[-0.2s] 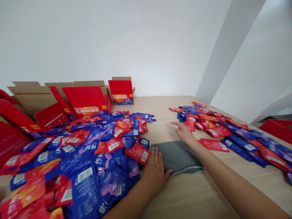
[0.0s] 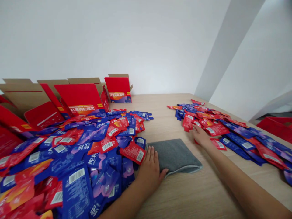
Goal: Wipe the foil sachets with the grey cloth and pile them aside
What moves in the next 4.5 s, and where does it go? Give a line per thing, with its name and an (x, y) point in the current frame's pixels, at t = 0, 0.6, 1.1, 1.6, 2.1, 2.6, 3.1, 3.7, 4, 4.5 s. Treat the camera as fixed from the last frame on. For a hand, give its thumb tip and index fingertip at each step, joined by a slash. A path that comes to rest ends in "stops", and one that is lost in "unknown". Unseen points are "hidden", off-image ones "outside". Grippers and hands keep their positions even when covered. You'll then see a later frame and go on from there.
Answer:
red foil sachet: (188, 123) (178, 122) (164, 148) (166, 148) (176, 151) (165, 155) (167, 150) (164, 155) (168, 156) (166, 150)
left hand: (167, 169)/(156, 153) (166, 168)/(156, 152) (164, 168)/(158, 151) (166, 170)/(158, 152) (166, 169)/(157, 152) (165, 172)/(158, 149) (167, 171)/(157, 150) (169, 175)/(159, 147) (167, 174)/(158, 145) (169, 176)/(158, 152)
right hand: (190, 130)/(189, 125) (183, 127)/(181, 122) (161, 157)/(158, 150) (167, 153)/(159, 148) (177, 146)/(169, 139) (168, 159)/(160, 150) (175, 155)/(164, 146) (169, 162)/(159, 152) (173, 156)/(166, 155) (169, 161)/(166, 149)

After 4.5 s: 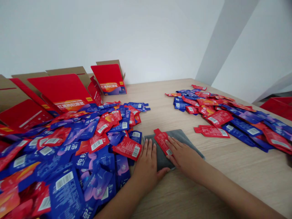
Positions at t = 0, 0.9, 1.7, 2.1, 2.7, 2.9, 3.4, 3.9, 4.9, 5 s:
red foil sachet: (163, 142) (166, 140) (166, 123) (164, 119) (159, 113) (158, 111) stops
red foil sachet: (212, 131) (212, 131) (212, 131) (212, 131) (199, 141) (191, 134) (169, 141) (166, 134) (164, 141) (167, 139)
left hand: (166, 168)/(155, 145) (167, 167)/(155, 144) (168, 166)/(155, 145) (167, 165)/(155, 145) (167, 163)/(154, 144) (166, 163)/(154, 144) (164, 163)/(153, 143) stops
right hand: (167, 153)/(164, 141) (175, 136)/(169, 125) (172, 131)/(167, 123) (162, 110)/(159, 101) (195, 127)/(192, 122) (193, 123)/(189, 119) (173, 128)/(169, 119) (168, 142)/(162, 134) (165, 142)/(161, 137) (169, 140)/(163, 135)

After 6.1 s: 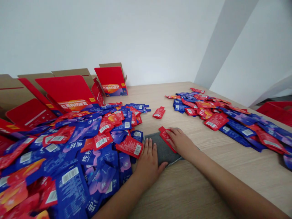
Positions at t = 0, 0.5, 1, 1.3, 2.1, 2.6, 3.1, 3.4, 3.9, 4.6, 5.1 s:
red foil sachet: (159, 113) (159, 113) (159, 113) (159, 113) (145, 114) stops
red foil sachet: (167, 138) (160, 146) (163, 133) (161, 133) (145, 126) stops
blue foil sachet: (180, 108) (180, 108) (180, 108) (180, 108) (180, 108) (174, 109) (161, 144) (160, 142) (172, 139) (161, 140) (168, 129)
right hand: (168, 138)/(166, 131) (165, 142)/(158, 131) (167, 140)/(160, 134) (167, 133)/(160, 126) (153, 112)/(151, 108) (177, 111)/(174, 106) (169, 139)/(160, 142) (162, 144)/(155, 137) (177, 140)/(167, 135) (164, 145)/(157, 140) (172, 139)/(163, 131)

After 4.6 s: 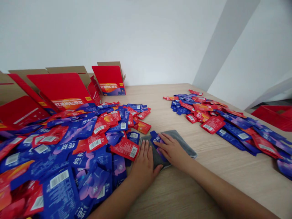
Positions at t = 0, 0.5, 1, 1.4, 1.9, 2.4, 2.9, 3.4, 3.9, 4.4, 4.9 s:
blue foil sachet: (158, 143) (165, 132) (157, 138) (166, 135) (156, 143) (160, 122) (150, 124) stops
red foil sachet: (192, 118) (192, 118) (192, 118) (192, 118) (192, 118) (192, 118) (192, 118) (192, 120) (171, 130) (162, 141) (171, 132)
left hand: (161, 165)/(152, 147) (162, 165)/(152, 147) (161, 165)/(152, 147) (161, 164)/(152, 147) (161, 165)/(152, 146) (162, 165)/(153, 148) (157, 163)/(155, 148) (153, 164)/(155, 150) (151, 163)/(155, 149) (155, 160)/(155, 148) (155, 161)/(155, 150)
right hand: (161, 148)/(154, 142) (169, 142)/(160, 134) (161, 148)/(156, 142) (171, 143)/(162, 139) (162, 151)/(154, 147) (164, 126)/(160, 123) (159, 120)/(154, 115) (192, 119)/(192, 118) (175, 136)/(170, 135) (159, 151)/(155, 141) (173, 143)/(167, 140)

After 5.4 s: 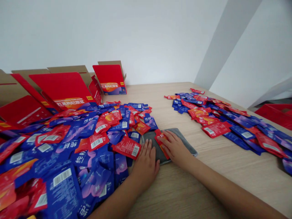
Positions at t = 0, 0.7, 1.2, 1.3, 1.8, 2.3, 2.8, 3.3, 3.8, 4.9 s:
red foil sachet: (162, 143) (168, 128) (164, 135) (165, 132) (167, 131) (165, 135) (168, 124) (143, 125) stops
red foil sachet: (216, 129) (216, 129) (216, 129) (216, 129) (216, 129) (216, 129) (216, 129) (216, 129) (199, 125) (159, 137)
right hand: (164, 144)/(157, 138) (173, 137)/(164, 129) (164, 147)/(160, 138) (163, 143)/(160, 135) (169, 147)/(163, 149) (167, 146)/(161, 140) (171, 127)/(165, 125) (180, 126)/(183, 116) (186, 130)/(183, 127) (161, 144)/(156, 135)

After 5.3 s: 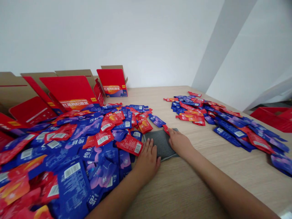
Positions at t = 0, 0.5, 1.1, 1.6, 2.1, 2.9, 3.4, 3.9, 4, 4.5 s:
red foil sachet: (167, 130) (163, 141) (170, 137) (173, 138) (163, 134) (162, 142) (160, 132) (167, 135) (169, 138) (147, 138)
right hand: (171, 137)/(167, 129) (168, 136)/(163, 128) (166, 146)/(167, 138) (176, 133)/(169, 125) (168, 145)/(160, 137) (169, 136)/(162, 130) (165, 141)/(159, 134) (172, 139)/(164, 130) (171, 133)/(164, 127) (184, 120)/(180, 114)

